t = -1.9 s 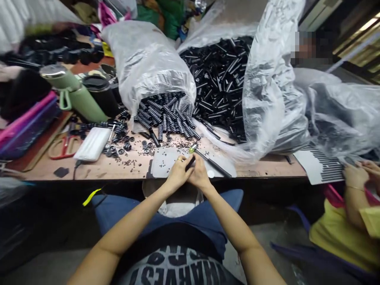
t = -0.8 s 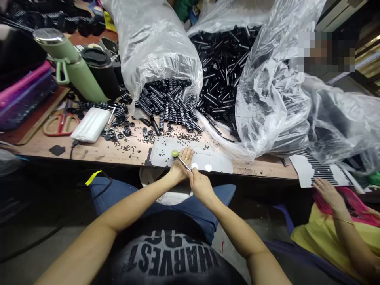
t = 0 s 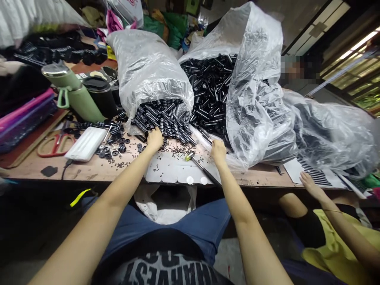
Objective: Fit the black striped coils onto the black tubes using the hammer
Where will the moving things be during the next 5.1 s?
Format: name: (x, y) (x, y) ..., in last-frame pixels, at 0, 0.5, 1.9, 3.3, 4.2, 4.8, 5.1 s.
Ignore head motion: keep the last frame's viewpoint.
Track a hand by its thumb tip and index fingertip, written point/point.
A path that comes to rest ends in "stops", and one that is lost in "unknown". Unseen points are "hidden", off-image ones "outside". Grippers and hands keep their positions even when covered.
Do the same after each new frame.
small hammer with yellow-green head: (202, 169) (202, 169) (202, 169) (208, 167) (182, 179) (214, 171) (213, 172)
black striped coil: (154, 131) (180, 145) (167, 156) (178, 168) (177, 174) hidden hidden
black tube: (209, 141) (188, 146) (192, 171) (183, 167) hidden hidden hidden
left hand: (162, 135)/(157, 128) (188, 146)/(184, 148) (173, 156)/(172, 153) (180, 170)/(185, 164) (186, 176)/(189, 164) (179, 203)/(186, 197) (181, 196)/(188, 187)
right hand: (212, 146)/(210, 146) (192, 150)/(191, 151) (185, 182)/(196, 156) (192, 168)/(197, 158) (183, 181)/(184, 184) (200, 157)/(202, 157) (183, 145)/(186, 146)

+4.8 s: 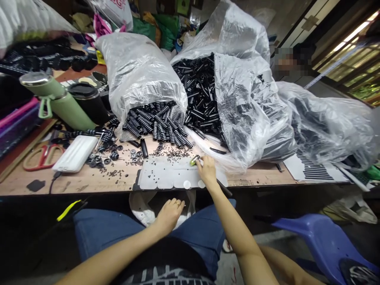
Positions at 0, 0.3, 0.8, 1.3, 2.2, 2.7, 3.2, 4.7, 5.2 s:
small hammer with yellow-green head: (211, 174) (209, 175) (209, 175) (209, 175) (209, 175) (209, 175) (209, 175) (209, 175) (202, 176)
black striped coil: hidden (180, 144) (176, 173) (171, 152) (166, 168) (150, 169) (151, 164) (175, 175) (172, 171)
black tube: (218, 151) (218, 151) (217, 152) (207, 139) (195, 156) (188, 167) hidden (178, 173) (179, 170)
left hand: (177, 209)/(184, 202) (178, 202)/(184, 192) (177, 174)/(180, 164) (179, 153)/(177, 153) (172, 166)/(172, 168) (153, 167)/(160, 162) (153, 155)/(161, 162) (179, 173)/(180, 163) (171, 174)/(179, 168)
right hand: (196, 160)/(198, 159) (178, 148)/(181, 149) (217, 152)/(213, 152) (209, 142)/(206, 138) (180, 162)/(176, 160) (174, 174)/(186, 155) unknown

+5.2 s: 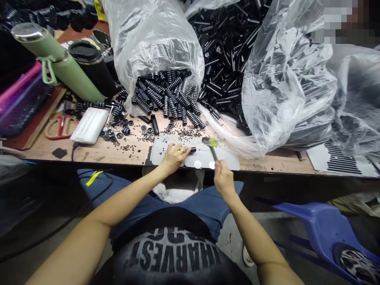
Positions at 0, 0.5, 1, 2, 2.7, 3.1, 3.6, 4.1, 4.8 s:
small hammer with yellow-green head: (216, 159) (195, 164) (210, 150) (211, 160) (211, 160) (211, 160) (211, 160) (204, 156) (167, 163)
black striped coil: (185, 151) (177, 151) (189, 164) hidden hidden hidden hidden hidden hidden
black striped coil: hidden hidden hidden (180, 118) (168, 145) (167, 152) (172, 152) (174, 149) (169, 153)
black tube: hidden hidden hidden (204, 116) (179, 148) (169, 149) (174, 149) (181, 148) hidden
left hand: (183, 154)/(191, 149) (195, 163)/(195, 147) (192, 160)/(195, 155) (188, 122)/(186, 123) (170, 128)/(177, 128) (170, 132)/(174, 138) (176, 141)/(181, 140) (174, 150)/(181, 145) (187, 161)/(186, 145)
right hand: (215, 162)/(213, 166) (193, 165)/(192, 168) (212, 153)/(213, 158) (206, 123)/(203, 126) (171, 165)/(182, 128) (164, 165)/(169, 132) (169, 161)/(174, 136) (209, 155)/(211, 158) (175, 162)/(179, 167)

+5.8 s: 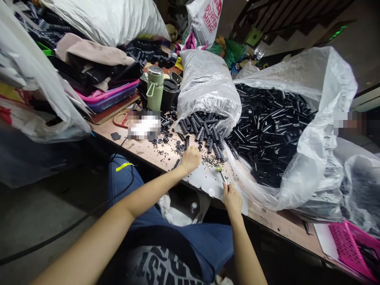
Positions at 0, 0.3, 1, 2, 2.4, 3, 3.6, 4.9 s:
small hammer with yellow-green head: (225, 183) (226, 194) (226, 194) (226, 194) (226, 194) (224, 193) (225, 190) (265, 189)
black striped coil: hidden hidden (187, 125) (207, 178) (209, 177) (204, 177) (196, 178) hidden
black tube: (187, 143) (201, 154) (204, 186) (204, 176) (207, 176) (205, 178) hidden hidden
left hand: (201, 158)/(198, 156) (200, 155)/(200, 156) (187, 130)/(191, 131) (218, 162)/(214, 168) (213, 176)/(214, 170) (202, 180)/(210, 178) (210, 194)/(213, 178) (204, 134)/(204, 134)
right hand: (224, 183)/(225, 189) (225, 178)/(213, 175) (201, 192)/(213, 175) (201, 188)/(219, 163) (201, 184)/(214, 167) (227, 202)/(223, 205) (217, 200)/(212, 202) (240, 162)/(236, 161)

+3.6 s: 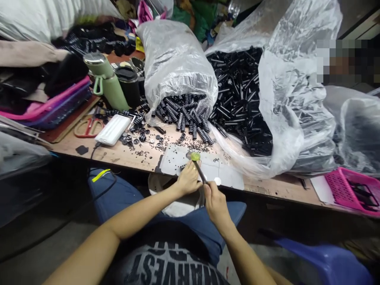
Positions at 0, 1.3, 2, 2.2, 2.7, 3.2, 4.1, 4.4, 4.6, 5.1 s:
small hammer with yellow-green head: (203, 177) (233, 169) (233, 169) (233, 169) (233, 169) (233, 169) (215, 168) (216, 173) (220, 172) (210, 164)
black striped coil: hidden (180, 134) (191, 148) (194, 160) (189, 165) (191, 169) (191, 164) (190, 163) (187, 165) (193, 164)
black tube: hidden (222, 131) (197, 152) (200, 155) (195, 167) (194, 167) (197, 163) (196, 163) (197, 164) hidden
left hand: (200, 180)/(200, 163) (182, 120)/(183, 119) (200, 151)/(195, 153) (198, 159)/(197, 157) (193, 152)/(198, 151) (198, 153)/(198, 158) (190, 165)/(197, 162) (189, 166)/(197, 162) (198, 175)/(199, 162) (195, 169)/(200, 163)
right hand: (203, 186)/(201, 188) (226, 139)/(222, 138) (202, 156)/(203, 150) (207, 148)/(197, 154) (187, 181)/(200, 150) (185, 184)/(197, 151) (210, 168)/(214, 163) (218, 179)/(216, 182) (219, 181)/(216, 183) (211, 172)/(211, 174)

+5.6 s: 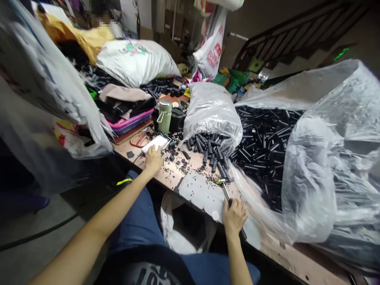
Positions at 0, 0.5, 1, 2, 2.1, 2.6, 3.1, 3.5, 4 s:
green thermos bottle: (164, 119) (164, 119) (164, 119) (113, 130) (100, 138) (94, 151) (109, 156) (121, 173) (121, 180)
green thermos cup lid with loop strap: (165, 107) (165, 107) (165, 107) (106, 106) (93, 117) (86, 136) (106, 143) (133, 161) (141, 155)
white power bank: (155, 145) (156, 143) (154, 144) (153, 143) (154, 141) (156, 138) (150, 136) stops
left hand: (166, 157)/(163, 147) (157, 149)/(154, 141) (178, 130)/(166, 125) (130, 134)/(107, 122) (119, 142)/(93, 132) (110, 152)/(93, 151) (121, 160)/(106, 155) (134, 177)/(124, 165) (128, 185)/(117, 174)
right hand: (227, 199)/(232, 198) (228, 199)/(233, 199) (228, 198)/(233, 198) (146, 159)/(148, 154) (138, 150)/(138, 149) (140, 135)/(141, 137) (141, 145)/(146, 145) (124, 165)/(136, 159) (139, 165)/(138, 153)

